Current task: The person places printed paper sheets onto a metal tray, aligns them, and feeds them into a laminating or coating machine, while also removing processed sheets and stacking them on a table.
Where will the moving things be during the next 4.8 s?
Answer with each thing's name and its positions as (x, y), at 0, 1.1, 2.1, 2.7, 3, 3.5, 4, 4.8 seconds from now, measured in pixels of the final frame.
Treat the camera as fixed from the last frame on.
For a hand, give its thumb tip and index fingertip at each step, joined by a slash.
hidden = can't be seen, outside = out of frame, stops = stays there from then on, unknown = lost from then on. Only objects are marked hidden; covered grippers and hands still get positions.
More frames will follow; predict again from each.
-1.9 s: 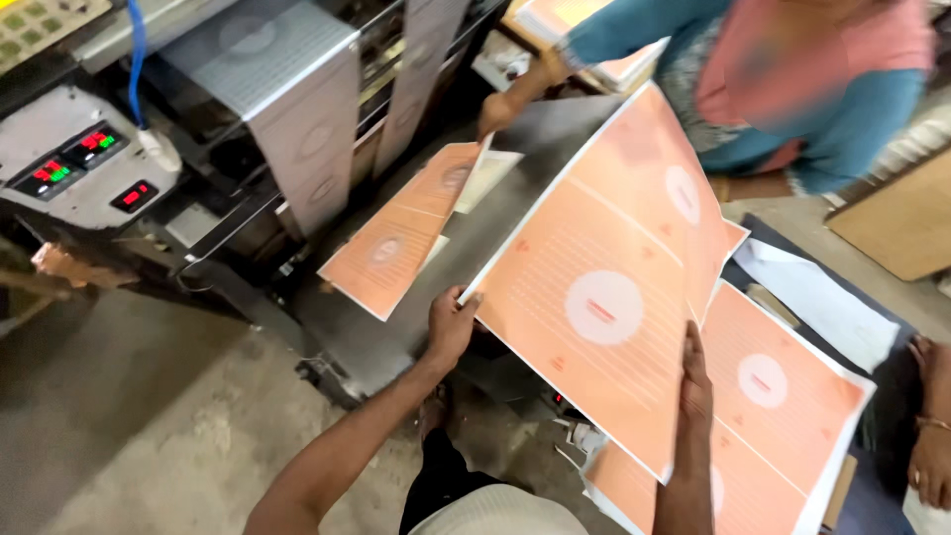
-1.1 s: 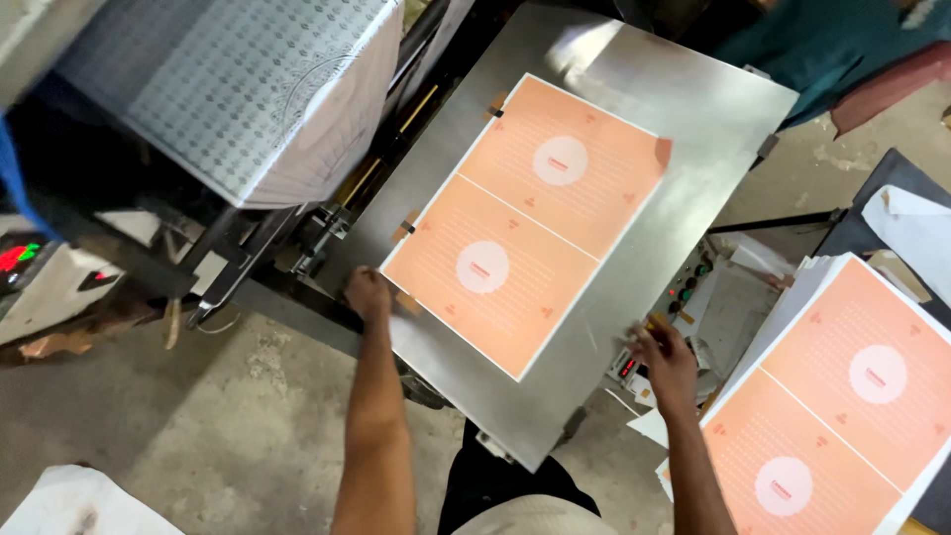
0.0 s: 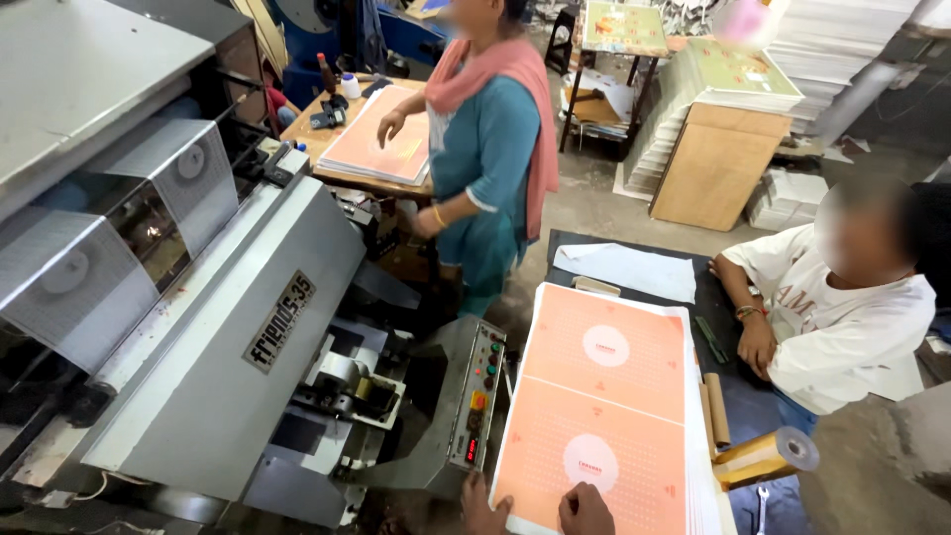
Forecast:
orange printed sheet: (599, 398) (379, 364) hidden hidden hidden (295, 184) stops
orange printed sheet: hidden (571, 394) (571, 394) (610, 409) (573, 387) (428, 324) (314, 357) hidden
left hand: (515, 494)/(483, 457) (275, 457)/(271, 457) (204, 393)/(206, 386) (523, 518)/(504, 481) (501, 444)/(502, 436) (335, 430)/(337, 429) (244, 465)/(237, 470) (325, 430)/(326, 431)
right hand: (559, 490)/(569, 493) (420, 378)/(432, 368) (606, 457)/(614, 458) (589, 531)/outside (643, 500)/(671, 481) (510, 377)/(501, 367) (391, 380)/(399, 369) (658, 497)/(668, 513)

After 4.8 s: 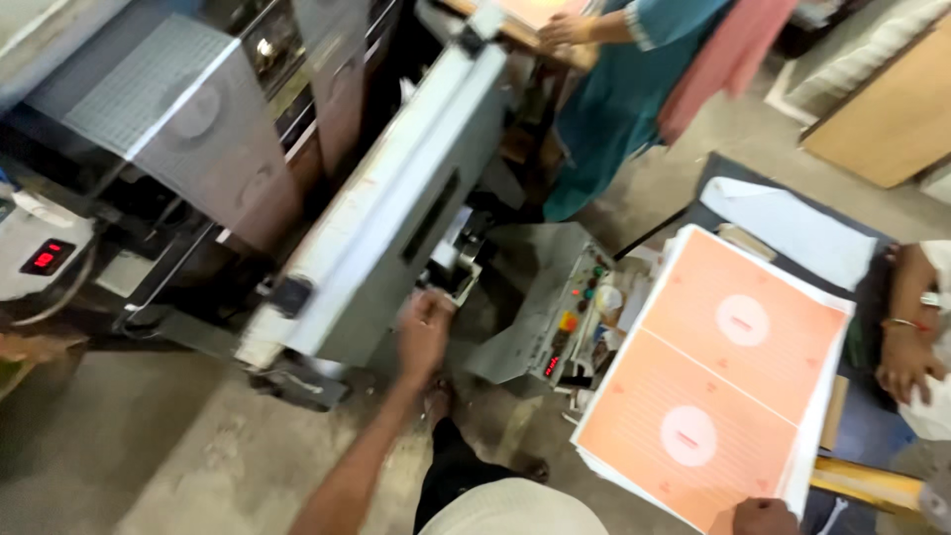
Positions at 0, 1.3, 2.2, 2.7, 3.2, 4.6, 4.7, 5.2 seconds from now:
orange printed sheet: (716, 376) (607, 223) (434, 223) (434, 223) (434, 223) (434, 223) hidden hidden
orange printed sheet: hidden (736, 363) (736, 363) (736, 363) (737, 359) (466, 236) (457, 234) (359, 177)
left hand: (444, 309)/(444, 310) (448, 309)/(449, 304) (316, 289)/(304, 293) (451, 290)/(454, 287) (622, 437)/(616, 407) (359, 301)/(351, 298) (348, 295)/(338, 295) (265, 252)/(265, 247)
right hand: (751, 480)/(755, 497) (660, 328)/(653, 310) (559, 299)/(565, 288) (758, 473)/(762, 480) (677, 457)/(682, 463) (524, 271)/(533, 261) (528, 269)/(539, 258) (699, 383)/(707, 381)

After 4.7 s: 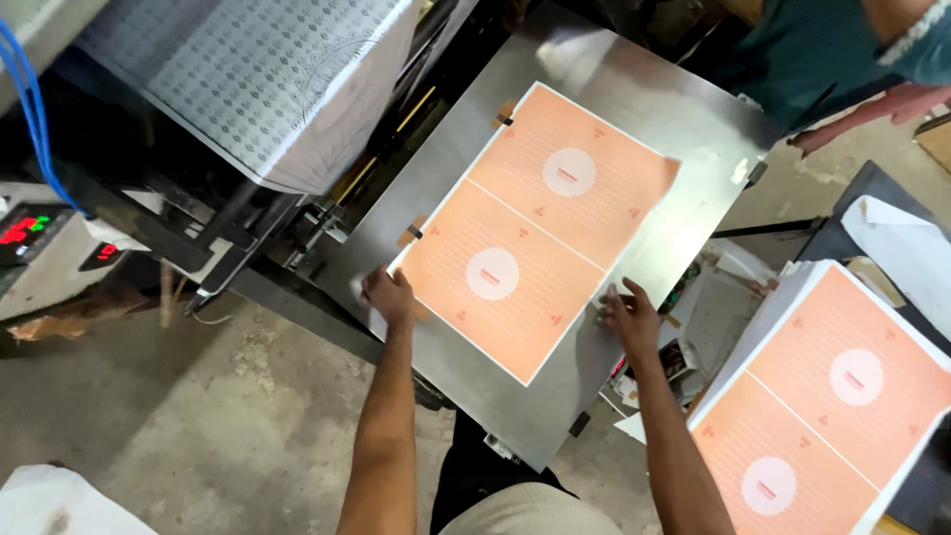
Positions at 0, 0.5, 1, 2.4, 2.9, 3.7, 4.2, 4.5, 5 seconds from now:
orange printed sheet: (532, 224) (885, 82) (885, 82) (885, 82) (885, 82) (885, 82) (885, 82) (885, 82) hidden
orange printed sheet: (813, 431) (813, 431) (829, 454) (567, 245) outside stops
orange printed sheet: hidden hidden hidden (838, 464) (838, 464) (887, 504) outside outside (620, 289)
left hand: (401, 270)/(391, 267) (340, 258)/(339, 250) (652, 460)/(638, 430) (439, 292)/(433, 287) (391, 272)/(375, 268) (670, 472)/(650, 431) (684, 419)/(683, 408) (714, 440)/(715, 431) (461, 297)/(455, 294)
right hand: (612, 295)/(624, 281) (773, 470)/(781, 468) (740, 525)/(743, 529) (605, 302)/(620, 285) (678, 376)/(680, 360) outside outside outside/(821, 526) (660, 303)/(675, 292)

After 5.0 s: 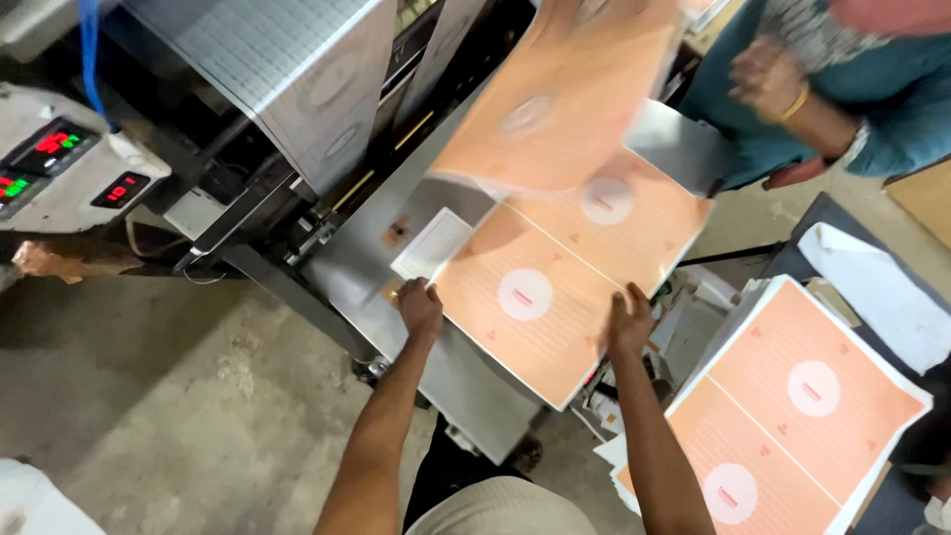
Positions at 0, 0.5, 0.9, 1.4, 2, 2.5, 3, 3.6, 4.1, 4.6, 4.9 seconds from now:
orange printed sheet: (565, 253) (485, 185) stops
orange printed sheet: (773, 440) (773, 440) (773, 440) (808, 456) (832, 481) (628, 256) (526, 222) (433, 184) stops
orange printed sheet: hidden hidden hidden hidden (784, 450) (784, 450) (784, 450) (784, 450) (757, 417) (790, 429) (760, 323)
left hand: (434, 285)/(429, 282) (370, 257)/(362, 260) (406, 218)/(406, 208) (642, 479)/(636, 440) (717, 449)/(718, 430) (478, 304)/(475, 301) (403, 269)/(393, 267) (438, 266)/(439, 255) (641, 475)/(640, 443) (751, 436)/(748, 424) (604, 336)/(604, 323)
right hand: (619, 294)/(633, 285) (611, 310)/(619, 300) (742, 510)/(752, 519) (690, 519)/(694, 528) outside/(783, 522) (664, 342)/(678, 324) (577, 297)/(584, 283) (769, 508)/(780, 510) (704, 512)/(709, 520) (827, 523)/(822, 517) (790, 440)/(771, 411)

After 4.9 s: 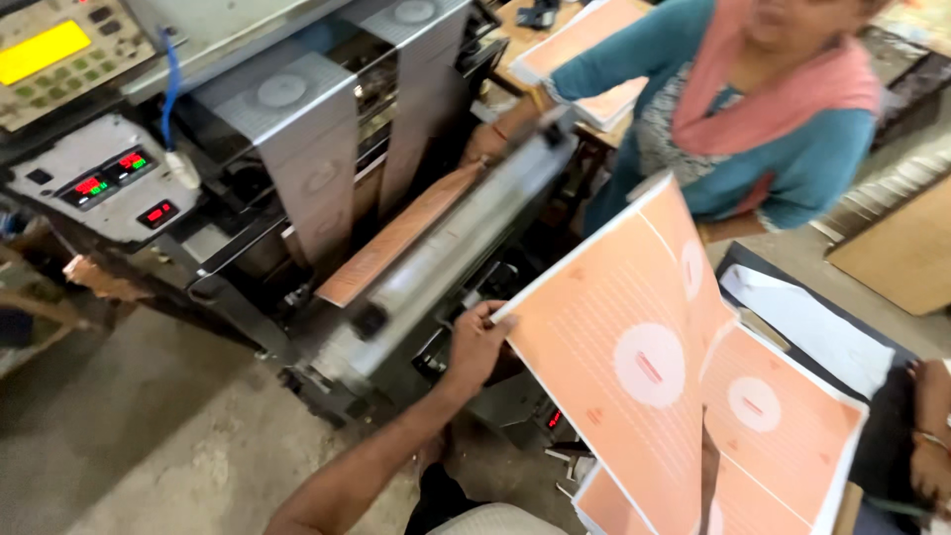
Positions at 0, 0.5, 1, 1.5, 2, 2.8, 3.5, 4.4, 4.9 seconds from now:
orange printed sheet: (654, 320) (487, 269) (427, 235) stops
orange printed sheet: (750, 453) (750, 453) (750, 453) (750, 453) (748, 454) (628, 281) (474, 256) hidden hidden
left hand: (513, 318)/(515, 311) (384, 313)/(380, 308) (343, 287)/(336, 290) (451, 286)/(453, 285) (605, 492)/(601, 458) (482, 314)/(481, 311) (364, 298)/(359, 299) (599, 439)/(585, 404) (644, 464)/(639, 447)
right hand: (686, 411)/(674, 394) (523, 314)/(536, 304) (548, 326)/(553, 323) (715, 509)/(717, 517) (647, 533)/outside (657, 385)/(661, 364) (527, 318)/(534, 308) outside outside

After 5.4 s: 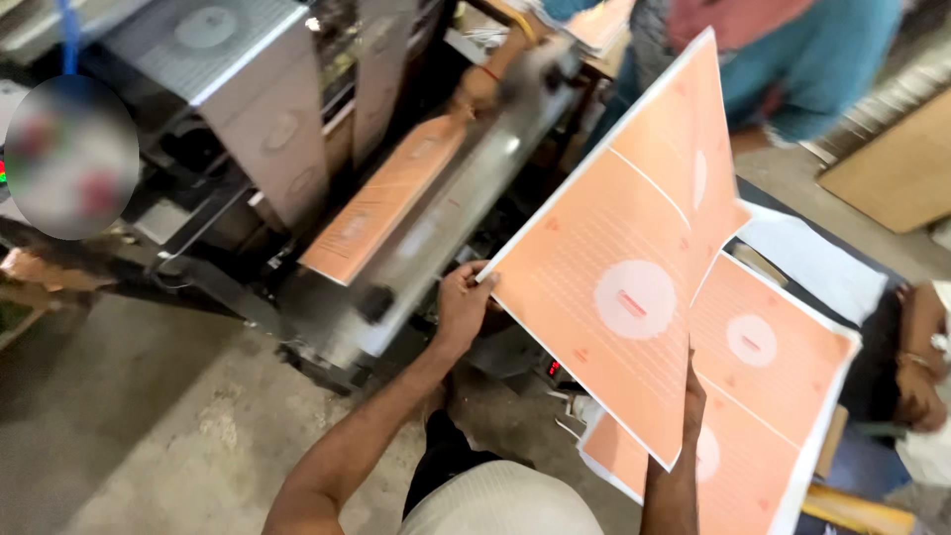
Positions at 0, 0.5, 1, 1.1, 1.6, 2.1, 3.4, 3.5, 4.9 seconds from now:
orange printed sheet: (654, 245) (476, 198) (418, 154) (418, 154) hidden hidden hidden hidden hidden
orange printed sheet: (736, 401) (736, 401) (736, 401) (736, 401) (736, 401) (724, 349) (469, 210) (467, 211) hidden
orange printed sheet: hidden hidden hidden hidden hidden hidden (704, 312) (704, 312) (739, 362)
left hand: (496, 273)/(497, 268) (381, 265)/(375, 260) (320, 255)/(304, 250) (319, 225)/(313, 220) (536, 310)/(527, 286) (614, 393)/(606, 379) (362, 261)/(353, 261) (355, 261)/(347, 261) (644, 387)/(638, 371)
right hand: (687, 357)/(669, 336) (515, 273)/(526, 262) (555, 300)/(558, 290) (587, 321)/(591, 312) (692, 450)/(697, 456) (700, 452)/(704, 452) (529, 257)/(535, 249) (534, 261)/(540, 251) (736, 478)/(773, 482)

